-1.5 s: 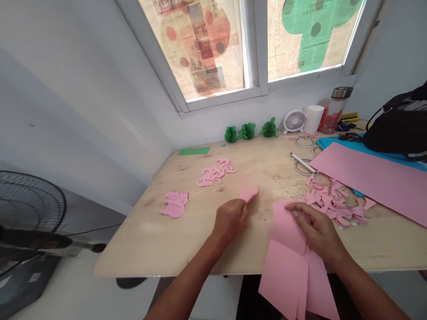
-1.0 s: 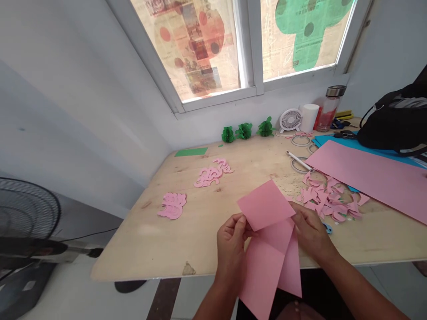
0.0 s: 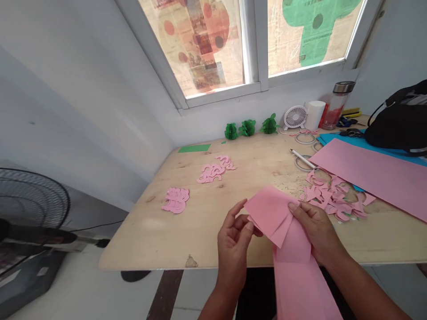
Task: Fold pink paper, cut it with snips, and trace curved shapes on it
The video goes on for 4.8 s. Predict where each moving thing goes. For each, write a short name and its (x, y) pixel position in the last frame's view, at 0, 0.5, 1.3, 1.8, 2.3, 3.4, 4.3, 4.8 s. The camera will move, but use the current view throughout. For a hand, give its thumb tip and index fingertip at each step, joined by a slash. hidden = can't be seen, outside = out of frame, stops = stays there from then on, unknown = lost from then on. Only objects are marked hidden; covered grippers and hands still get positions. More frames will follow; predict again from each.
stack of pink paper: (290, 249) (292, 254) (285, 252) (275, 241) (251, 229) (256, 222) (267, 225) (271, 227)
left hand: (252, 220)/(245, 202) (257, 204)/(263, 199) (271, 211)/(271, 220) (266, 214)/(267, 220) (243, 218)/(250, 219) (253, 203)/(255, 206) (268, 216)/(265, 203) (250, 232)/(263, 223)
right hand: (288, 205)/(289, 216) (284, 209)/(285, 221) (295, 216)/(287, 200) (289, 205)/(309, 177) (295, 205)/(300, 185) (275, 209)/(280, 190) (270, 213)/(269, 219) (270, 215)/(270, 218)

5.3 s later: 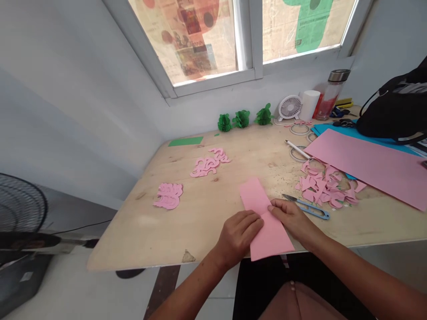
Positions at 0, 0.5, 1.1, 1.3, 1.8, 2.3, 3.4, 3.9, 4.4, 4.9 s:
stack of pink paper: (266, 220) (266, 225) (261, 212) (260, 210) (262, 210) (262, 210) (263, 209) (268, 208) (267, 213) (269, 231)
blue-handled snips: (307, 207) (303, 204) (302, 203) (302, 207) (296, 222) (302, 221) (295, 230) (293, 229) (293, 236) (299, 260)
left hand: (259, 231)/(267, 225) (261, 235)/(268, 232) (259, 228)/(263, 229) (257, 224)/(263, 227) (258, 223)/(263, 225) (258, 223)/(263, 225) (257, 218)/(258, 214) (264, 214)/(271, 198) (268, 223)/(272, 207) (272, 246)/(275, 221)
right hand: (265, 207)/(269, 216) (309, 208)/(306, 202) (308, 207)/(310, 210) (308, 210)/(304, 211) (299, 218)/(291, 223) (303, 216)/(295, 222) (292, 235)/(282, 224) (291, 235)/(282, 225) (294, 241)/(283, 230) (301, 265)/(297, 256)

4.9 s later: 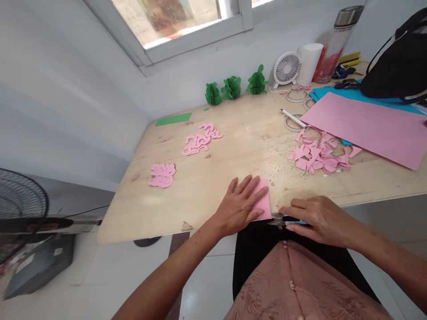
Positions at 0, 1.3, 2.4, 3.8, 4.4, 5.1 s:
stack of pink paper: (261, 200) (262, 200) (261, 201) (270, 200) (268, 202) (267, 203)
blue-handled snips: (287, 222) (285, 229) (282, 230) (287, 228) (285, 228) (279, 229)
left hand: (263, 212)/(267, 191) (265, 207)/(273, 188) (264, 206)/(273, 187) (274, 206)/(275, 185) (272, 201)/(275, 181) (271, 200)/(274, 180)
right hand: (290, 226)/(286, 219) (287, 233)/(279, 218) (283, 233)/(278, 224) (288, 234)/(285, 222) (287, 234)/(286, 224) (283, 235)/(283, 227)

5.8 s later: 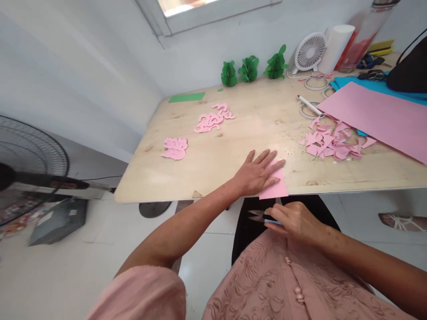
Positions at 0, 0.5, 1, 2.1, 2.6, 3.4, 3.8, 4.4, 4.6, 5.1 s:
stack of pink paper: (274, 180) (274, 181) (273, 177) (265, 149) (273, 150) stops
blue-handled snips: (267, 218) (322, 200) (329, 159) (275, 125) (271, 107) stops
left hand: (278, 181)/(284, 163) (273, 188)/(275, 167) (267, 193)/(274, 191) (246, 141)/(249, 151) (247, 138)/(255, 146) (245, 148)/(245, 153) (251, 148)/(251, 152) (251, 150)/(252, 153) (250, 150)/(251, 153) (242, 154)/(242, 157)
right hand: (271, 222)/(271, 215) (310, 207)/(310, 199) (311, 170)/(311, 165) (271, 127)/(268, 135) (272, 136)/(277, 147) (271, 137)/(280, 147) (270, 137)/(279, 147) (269, 139)/(278, 148) stops

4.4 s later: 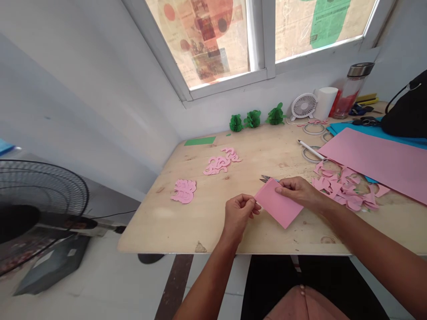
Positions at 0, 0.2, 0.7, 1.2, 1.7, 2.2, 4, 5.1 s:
stack of pink paper: (279, 203) (279, 203) (278, 204) (277, 204) (277, 208) (268, 202) (267, 201) (267, 196)
left hand: (256, 200)/(258, 203) (256, 200)/(257, 203) (248, 205)/(249, 207) (213, 270)/(208, 281) (260, 206)/(258, 189) (262, 202)/(262, 202) (258, 202)/(259, 196) (260, 208)/(262, 209)
right hand: (274, 189)/(284, 197) (274, 189)/(284, 198) (273, 191)/(284, 199) (273, 191)/(284, 198) (272, 195)/(283, 202) (278, 202)/(275, 200) (279, 197)/(279, 203) (277, 206)/(269, 196)

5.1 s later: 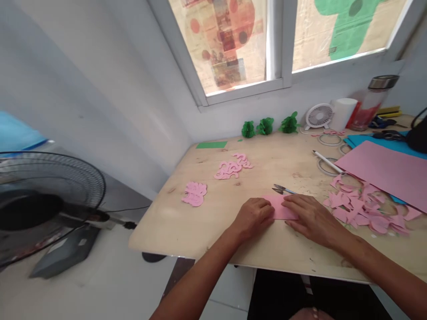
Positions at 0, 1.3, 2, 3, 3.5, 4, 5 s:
left hand: (272, 219)/(274, 220) (268, 217)/(270, 212) (271, 253)/(277, 261) (289, 281)/(289, 253) (291, 280)/(288, 251) stops
right hand: (290, 218)/(282, 207) (289, 209)/(284, 212) (308, 257)/(300, 253) (301, 242)/(298, 237) (301, 256)/(288, 242) (301, 256)/(287, 243) (304, 255)/(293, 243)

